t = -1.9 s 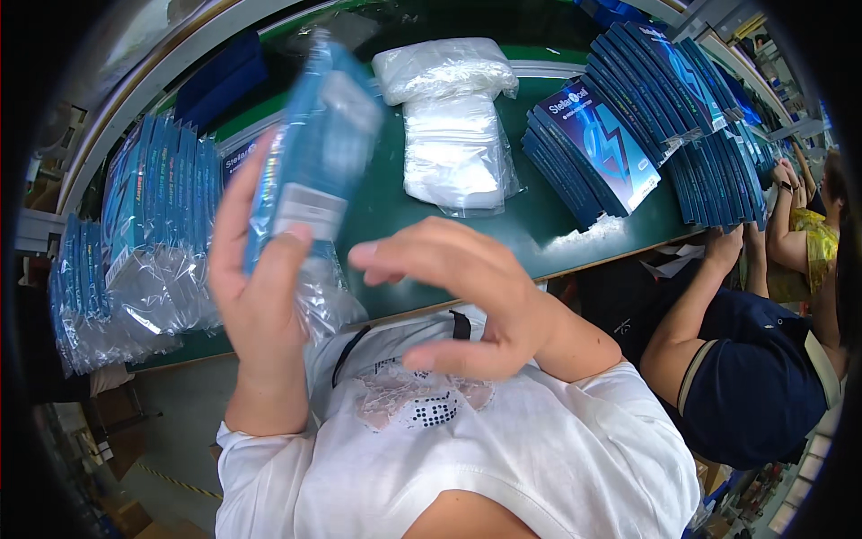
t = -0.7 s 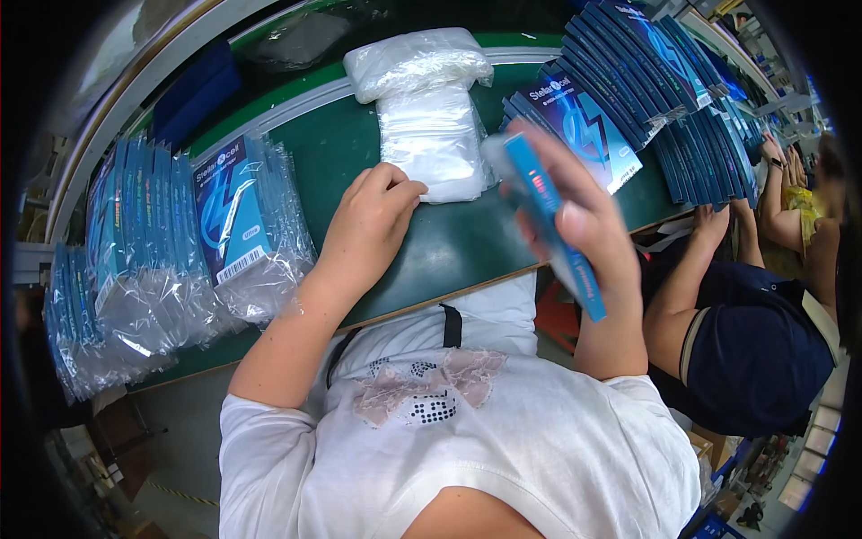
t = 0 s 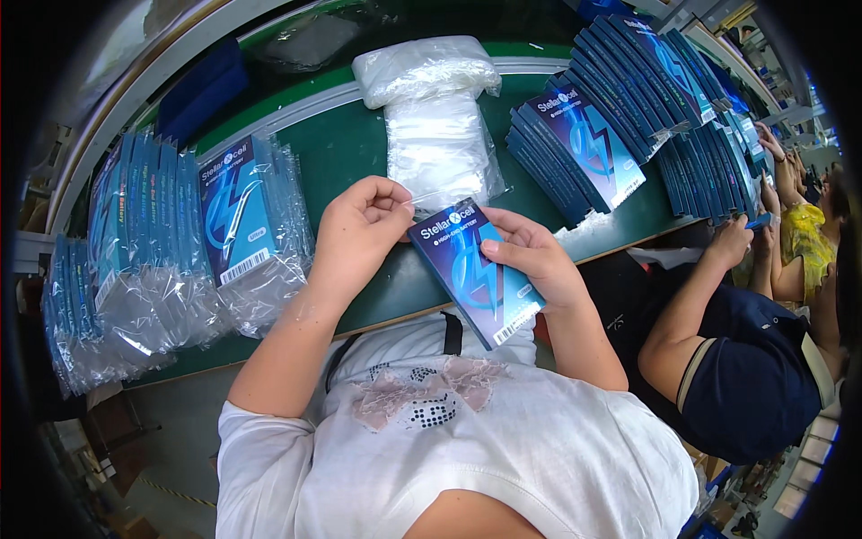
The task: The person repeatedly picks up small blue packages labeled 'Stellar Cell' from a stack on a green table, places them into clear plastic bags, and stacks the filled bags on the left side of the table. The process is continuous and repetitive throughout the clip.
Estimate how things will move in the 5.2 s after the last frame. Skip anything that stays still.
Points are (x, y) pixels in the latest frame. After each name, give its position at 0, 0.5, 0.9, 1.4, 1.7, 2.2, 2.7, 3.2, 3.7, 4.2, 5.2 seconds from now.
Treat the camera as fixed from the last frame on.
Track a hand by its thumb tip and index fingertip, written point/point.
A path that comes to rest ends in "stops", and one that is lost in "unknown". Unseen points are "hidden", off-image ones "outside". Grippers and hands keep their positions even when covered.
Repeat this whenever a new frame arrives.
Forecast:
blue Stellar Cell package: (474, 272) (467, 256) (425, 287) (440, 169) (460, 250) (246, 195) (228, 212) stops
blue Stellar Cell package: (587, 144) (587, 144) (587, 144) (587, 144) (587, 144) (587, 144) (574, 138) (549, 232) (448, 283) (472, 271) (451, 271)
clear plastic bag: (438, 164) (437, 168) (371, 222) (446, 196) (440, 270) (253, 217) (235, 240) stops
left hand: (409, 209)/(411, 202) (423, 250)/(434, 223) (417, 249)/(420, 224) (429, 287)/(471, 279) (380, 242)/(440, 259) (264, 236)/(228, 172) (410, 217)/(426, 195) (415, 210)/(427, 194) (421, 221)/(424, 206) (410, 215)/(414, 204) (394, 198)/(396, 182)
right hand: (485, 243)/(467, 215) (483, 236)/(486, 225) (434, 271)/(450, 297) (483, 289)/(478, 232) (403, 335)/(375, 326) (488, 255)/(472, 214) (534, 158)/(559, 102) (555, 228)/(533, 159) (464, 252)/(436, 216) (474, 250)/(467, 202) (465, 250)/(463, 213)

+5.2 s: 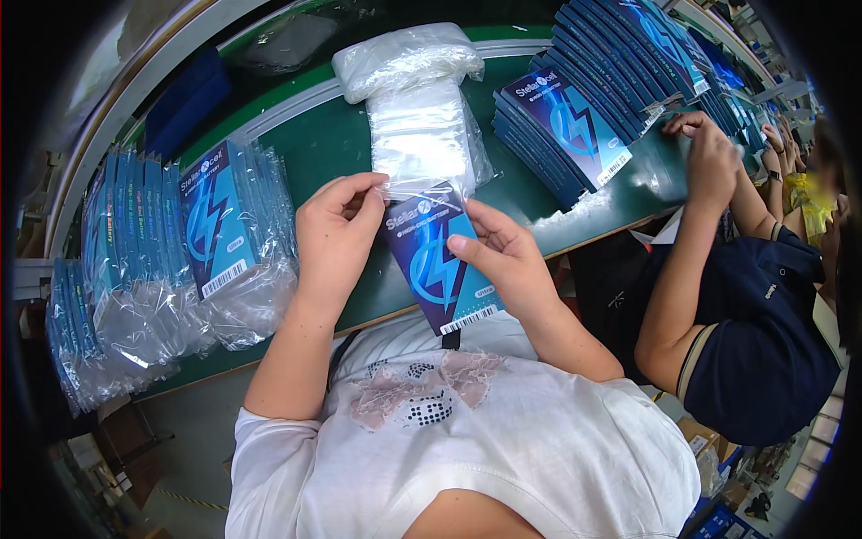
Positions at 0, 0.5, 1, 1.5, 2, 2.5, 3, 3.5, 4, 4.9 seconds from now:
blue Stellar Cell package: (442, 261) (447, 235) (388, 174) (447, 256) (209, 202) (208, 214) stops
blue Stellar Cell package: (571, 127) (571, 127) (571, 127) (571, 127) (571, 127) (544, 136) (508, 233) (453, 251) (457, 214) (480, 240)
clear plastic bag: (422, 151) (431, 155) (382, 159) (433, 273) (219, 224) (218, 242) stops
clear plastic bag: hidden hidden hidden hidden hidden (415, 150) (419, 141) (419, 139) (432, 149) (450, 268)
left hand: (379, 192)/(381, 176) (408, 221)/(388, 194) (405, 247)/(423, 218) (335, 232)/(408, 220) (244, 232)/(211, 184) (403, 236)/(420, 214) (397, 197)/(404, 178) (390, 194)/(391, 183) (417, 226)/(416, 217) (396, 221)/(460, 223)
right hand: (454, 240)/(451, 202) (463, 223)/(473, 231) (432, 264)/(454, 146) (376, 356)/(330, 298) (535, 126)/(531, 85) (533, 166)/(551, 111) (504, 199)/(462, 198) (467, 218)/(438, 185) (482, 204)/(487, 207) (434, 295)/(420, 285)

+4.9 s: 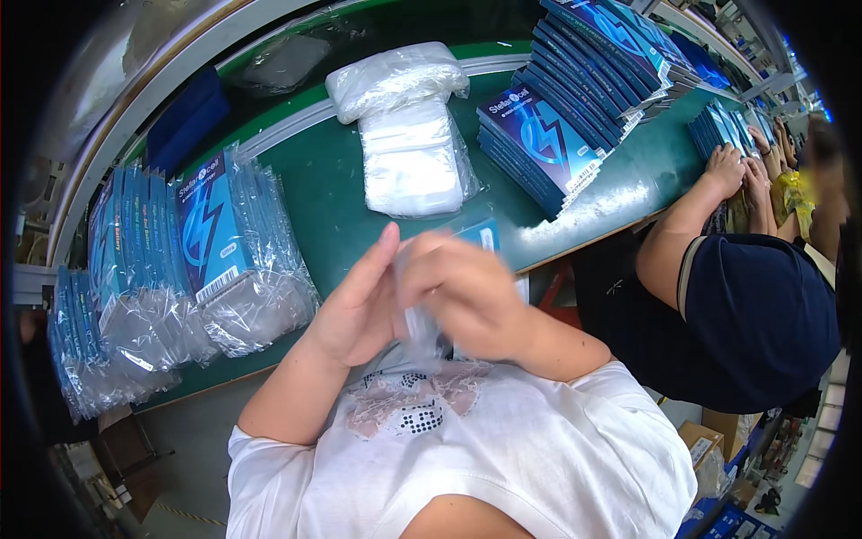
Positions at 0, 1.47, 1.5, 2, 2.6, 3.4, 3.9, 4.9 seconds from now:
blue Stellar Cell package: (465, 249) (204, 219) (204, 219) (204, 219) (204, 219) (204, 219) (204, 219) hidden
blue Stellar Cell package: (543, 139) (516, 164) (515, 169) (428, 289) (446, 248) (409, 156) (398, 186) (189, 220)
blue Stellar Cell package: hidden hidden hidden (541, 145) (541, 145) (541, 145) (541, 145) (523, 146)
clear plastic bag: (438, 276) (213, 246) (213, 246) (213, 246) (213, 246) (213, 246) (213, 246) hidden
clear plastic bag: hidden (413, 159) (413, 157) (411, 162) (411, 170) (415, 179) (394, 202) (199, 248)
left hand: (387, 234)/(448, 235) (385, 210)/(398, 190) (386, 212)/(398, 191) (402, 223)/(401, 210) (395, 240)/(407, 220) (425, 267)/(443, 236) (367, 235)/(385, 196) (390, 220)/(402, 201)
right hand: (422, 301)/(408, 292) (506, 188)/(519, 123) (506, 199)/(519, 126) (441, 257)/(413, 221) (463, 226)/(466, 213) (469, 230)/(442, 201) (392, 378)/(356, 378) (510, 177)/(527, 126)

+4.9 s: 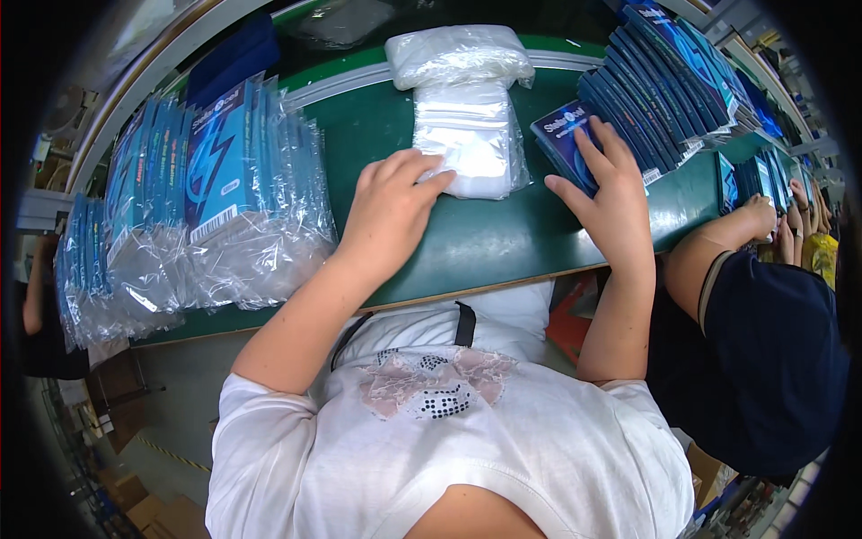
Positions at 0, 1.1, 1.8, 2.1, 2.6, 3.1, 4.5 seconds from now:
blue Stellar Cell package: (579, 148) (474, 247) (481, 245) (489, 229) (410, 218) (554, 241) (213, 158)
clear plastic bag: (463, 141) (462, 139) (464, 139) (466, 144) (383, 176) (512, 258) (219, 189)
left hand: (431, 196)/(447, 179) (434, 190)/(446, 175) (435, 178)/(432, 169) (441, 204)/(453, 181) (399, 197)/(406, 176) (465, 229)/(490, 235) (416, 225)/(446, 184)
right hand: (560, 177)/(586, 130) (491, 213)/(467, 190) (498, 211)/(478, 181) (513, 203)/(510, 192) (440, 284)/(457, 208) (525, 270)/(505, 254) (597, 154)/(606, 129)

